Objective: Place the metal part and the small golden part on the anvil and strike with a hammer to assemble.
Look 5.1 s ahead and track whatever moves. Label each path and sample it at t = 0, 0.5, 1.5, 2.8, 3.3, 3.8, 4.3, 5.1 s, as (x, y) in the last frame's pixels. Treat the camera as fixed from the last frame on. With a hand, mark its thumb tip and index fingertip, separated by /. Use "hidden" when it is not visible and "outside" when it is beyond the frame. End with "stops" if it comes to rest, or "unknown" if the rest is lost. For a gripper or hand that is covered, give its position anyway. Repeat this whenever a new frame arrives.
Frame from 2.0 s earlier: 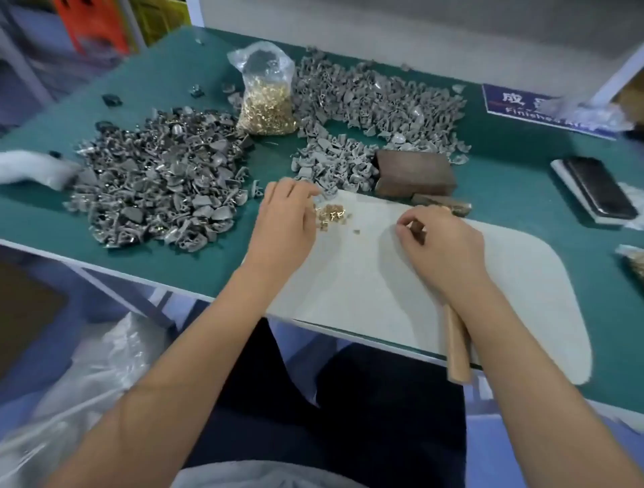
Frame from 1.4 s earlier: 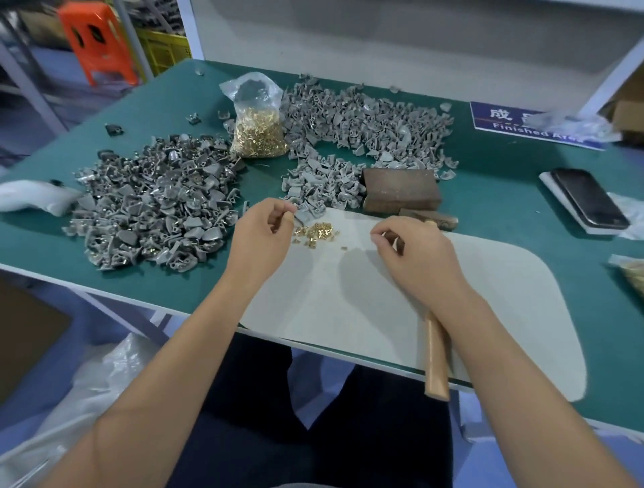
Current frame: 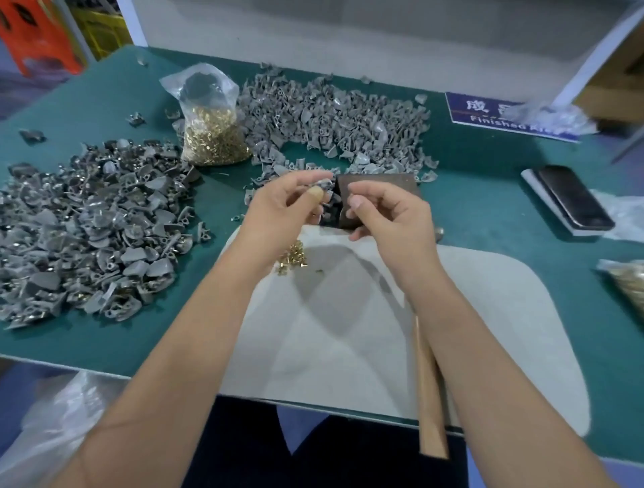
gray metal part: (325, 187) (392, 162) (386, 177) (380, 184) (379, 187) (381, 180) (385, 182) (383, 190)
small golden rivet: hidden (403, 165) (389, 173) (383, 182) (380, 184) (382, 177) (386, 180) (384, 190)
left hand: (316, 188)/(327, 171) (382, 160)/(388, 157) (378, 178)/(384, 168) (375, 188)/(384, 176) (374, 182)/(379, 169) (375, 181)/(382, 168) (383, 187)/(387, 175) (376, 186)/(380, 179)
right hand: (356, 201)/(350, 189) (410, 166)/(405, 171) (399, 174)/(394, 170) (393, 181)/(388, 182) (388, 183)/(382, 184) (389, 181)/(384, 178) (393, 185)/(390, 180) (411, 194)/(415, 202)

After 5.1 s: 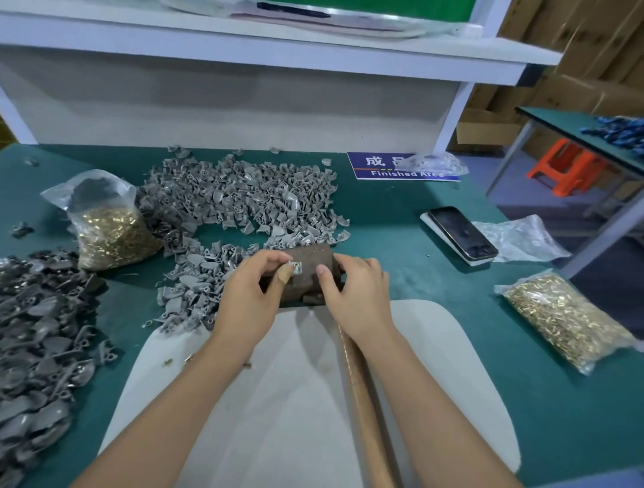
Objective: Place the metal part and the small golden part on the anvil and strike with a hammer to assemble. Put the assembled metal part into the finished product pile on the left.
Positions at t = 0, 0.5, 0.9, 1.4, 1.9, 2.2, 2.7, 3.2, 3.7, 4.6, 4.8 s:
wooden-handled hammer: (360, 382) (418, 394) (406, 303) (376, 310) (365, 304) (363, 310) (365, 301) (442, 360) (406, 395) stops
gray metal part: (296, 268) (298, 273) (296, 273) (294, 275) (295, 273) (295, 273) (296, 273) (293, 274) (276, 269) outside outside
small golden rivet: (297, 268) (299, 273) (297, 273) (297, 273) (297, 273) (295, 273) (296, 273) (293, 274) (277, 269) hidden hidden
left hand: (288, 265)/(290, 259) (290, 270)/(289, 267) (285, 269)/(287, 267) (286, 269)/(288, 267) (284, 268)/(289, 269) (283, 270)/(288, 269) (283, 268)/(286, 270) (283, 267)/(284, 268) (261, 268)/(265, 264) outside outside
right hand: (323, 265)/(330, 269) (378, 315)/(388, 339) (353, 274)/(360, 285) (330, 267)/(339, 279) (330, 260)/(339, 273) (328, 264)/(338, 279) (331, 257)/(336, 267) (392, 308)/(388, 289) (301, 289)/(298, 272) outside (14, 338)/outside

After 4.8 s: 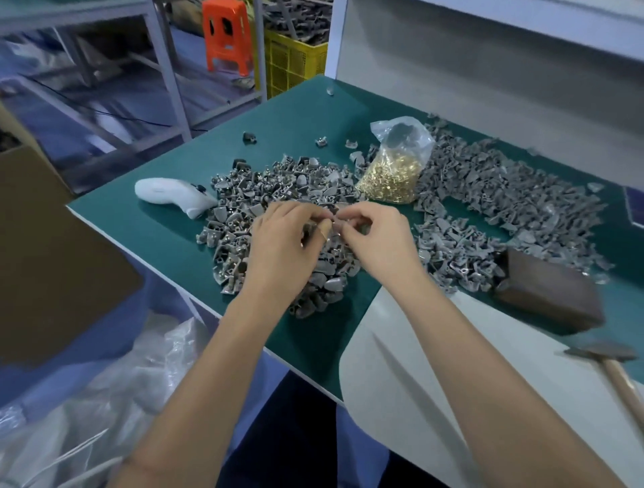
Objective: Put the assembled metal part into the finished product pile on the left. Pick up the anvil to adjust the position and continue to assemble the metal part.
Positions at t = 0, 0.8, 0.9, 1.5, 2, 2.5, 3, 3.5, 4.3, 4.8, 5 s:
rusty anvil block: (549, 290) (549, 290) (549, 290) (549, 290) (549, 290) (549, 290) (549, 290) (551, 285) (563, 251) (608, 286) (624, 291)
white work mat: (508, 402) (508, 402) (508, 402) (518, 416) (521, 410) (528, 400) stops
left hand: (326, 222)/(327, 217) (430, 335)/(434, 331) (430, 335)/(434, 331) outside/(528, 469) outside/(531, 454) outside/(531, 433) (538, 484)/(531, 432) (528, 477)/(524, 427) (530, 477)/(525, 432) (534, 479)/(527, 434) (535, 479)/(528, 433)
right hand: (340, 221)/(334, 217) (515, 353)/(515, 361) (512, 348)/(513, 357) outside/(562, 462) outside/(555, 439) outside/(554, 420) (572, 323)/(587, 290) (540, 302)/(558, 262) (550, 285)/(578, 213) (589, 306)/(604, 259) (615, 310)/(611, 263)

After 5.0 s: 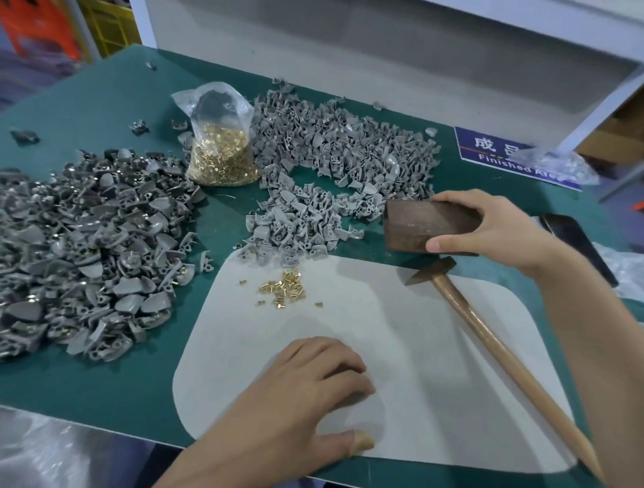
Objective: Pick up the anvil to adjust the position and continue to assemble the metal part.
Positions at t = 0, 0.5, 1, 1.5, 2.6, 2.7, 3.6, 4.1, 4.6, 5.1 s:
rusty anvil block: (431, 226) (397, 232) (384, 232) stops
gray metal part: hidden hidden hidden hidden (327, 219) (323, 212) (336, 201) (374, 229) stops
small golden rivet: hidden hidden hidden hidden hidden hidden hidden (400, 223) (382, 219) (375, 228)
left hand: (376, 442)/(374, 392) (373, 445)/(372, 394) (367, 431)/(367, 395) (337, 243)/(345, 222) (327, 216)/(335, 203) (326, 212)/(334, 201) (337, 203)/(335, 196) (363, 226)/(368, 221) (370, 227)/(368, 219) (371, 226)/(371, 224)
right hand: (430, 246)/(428, 201) (392, 250)/(395, 209) (379, 255)/(387, 207) (384, 212)/(385, 204) (369, 225)/(366, 215) (371, 224)/(367, 216) (314, 293)/(312, 295) (404, 223)/(403, 218) (388, 219)/(383, 212) (380, 221)/(375, 225)

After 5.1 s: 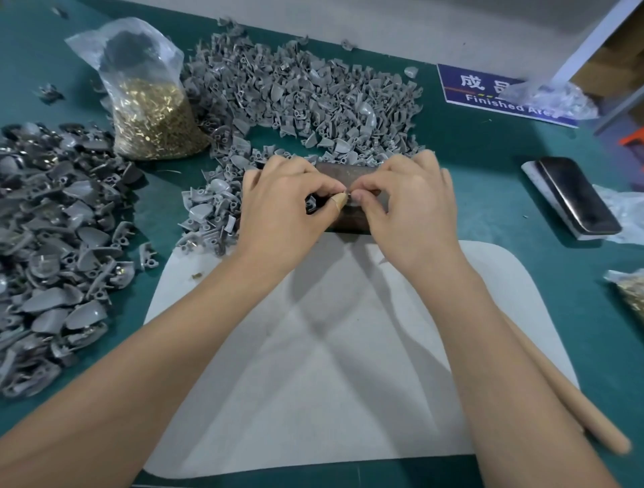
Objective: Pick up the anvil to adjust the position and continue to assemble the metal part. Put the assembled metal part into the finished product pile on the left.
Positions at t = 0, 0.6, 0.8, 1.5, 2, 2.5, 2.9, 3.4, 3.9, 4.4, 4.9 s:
wooden-handled hammer: (506, 332) (506, 332) (506, 332) (543, 288) (489, 222) (483, 229) (470, 246) (481, 235) (457, 239) (486, 280) (472, 301)
gray metal part: (349, 198) (346, 197) (348, 197) (358, 195) (357, 192) (357, 192) (356, 192) (357, 192) (356, 192) (358, 193) (317, 214)
small golden rivet: (350, 193) (347, 193) (348, 193) (359, 195) (358, 191) (358, 192) (357, 192) (358, 192) (357, 192) (359, 193) (318, 214)
left hand: (345, 192)/(346, 189) (342, 192)/(341, 188) (342, 190)/(342, 186) (350, 185)/(347, 189) (347, 186)/(345, 181) (346, 186)/(346, 189) (346, 189)/(344, 186) (348, 186)/(345, 183) (346, 186)/(345, 181) (350, 181)/(349, 179) (297, 205)/(301, 195)
right hand: (356, 185)/(350, 190) (356, 185)/(346, 192) (358, 190)/(351, 184) (492, 262)/(478, 254) (437, 185)/(439, 178) (441, 177)/(435, 165) (428, 188)/(426, 192) (454, 183)/(449, 177) (427, 191)/(414, 182) (443, 253)/(434, 228) (346, 256)/(345, 222)

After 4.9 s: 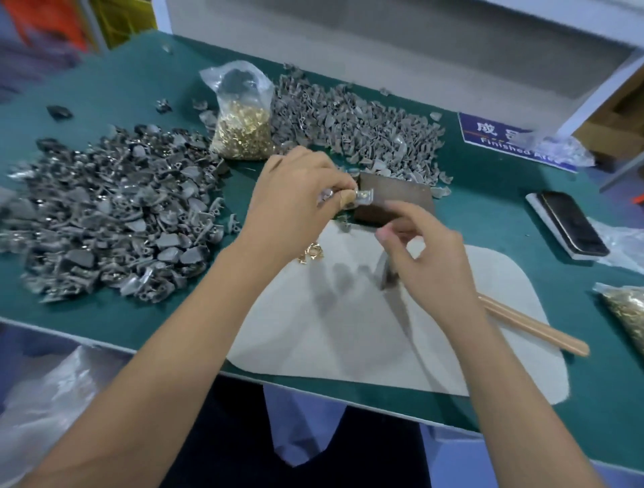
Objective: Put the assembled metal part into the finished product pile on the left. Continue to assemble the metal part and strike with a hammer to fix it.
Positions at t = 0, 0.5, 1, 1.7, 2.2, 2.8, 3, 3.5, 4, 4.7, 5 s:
gray metal part: (363, 197) (160, 188) (167, 201) hidden hidden hidden hidden hidden hidden hidden hidden
gray metal part: hidden hidden hidden hidden hidden hidden hidden (334, 184) (402, 170) (385, 194) (389, 193)
small golden rivet: hidden hidden hidden hidden (323, 224) (361, 208) (356, 214) (371, 202) (409, 162) (408, 185) (399, 189)
left hand: (351, 189)/(353, 183) (151, 194)/(154, 187) (154, 207)/(156, 193) (259, 233)/(261, 240) (317, 217)/(325, 221) (295, 217)/(305, 209) (309, 216)/(323, 199) (325, 182)/(331, 182) (392, 167)/(399, 164) (380, 189)/(377, 187) (382, 193)/(379, 187)
right hand: (381, 231)/(381, 207) (166, 191)/(158, 182) (174, 196)/(161, 190) (330, 232)/(323, 233) (324, 234)/(320, 221) (367, 211)/(363, 212) (362, 217)/(358, 217) (376, 204)/(371, 205) (409, 169)/(406, 168) (415, 186)/(412, 188) (406, 190)/(406, 191)

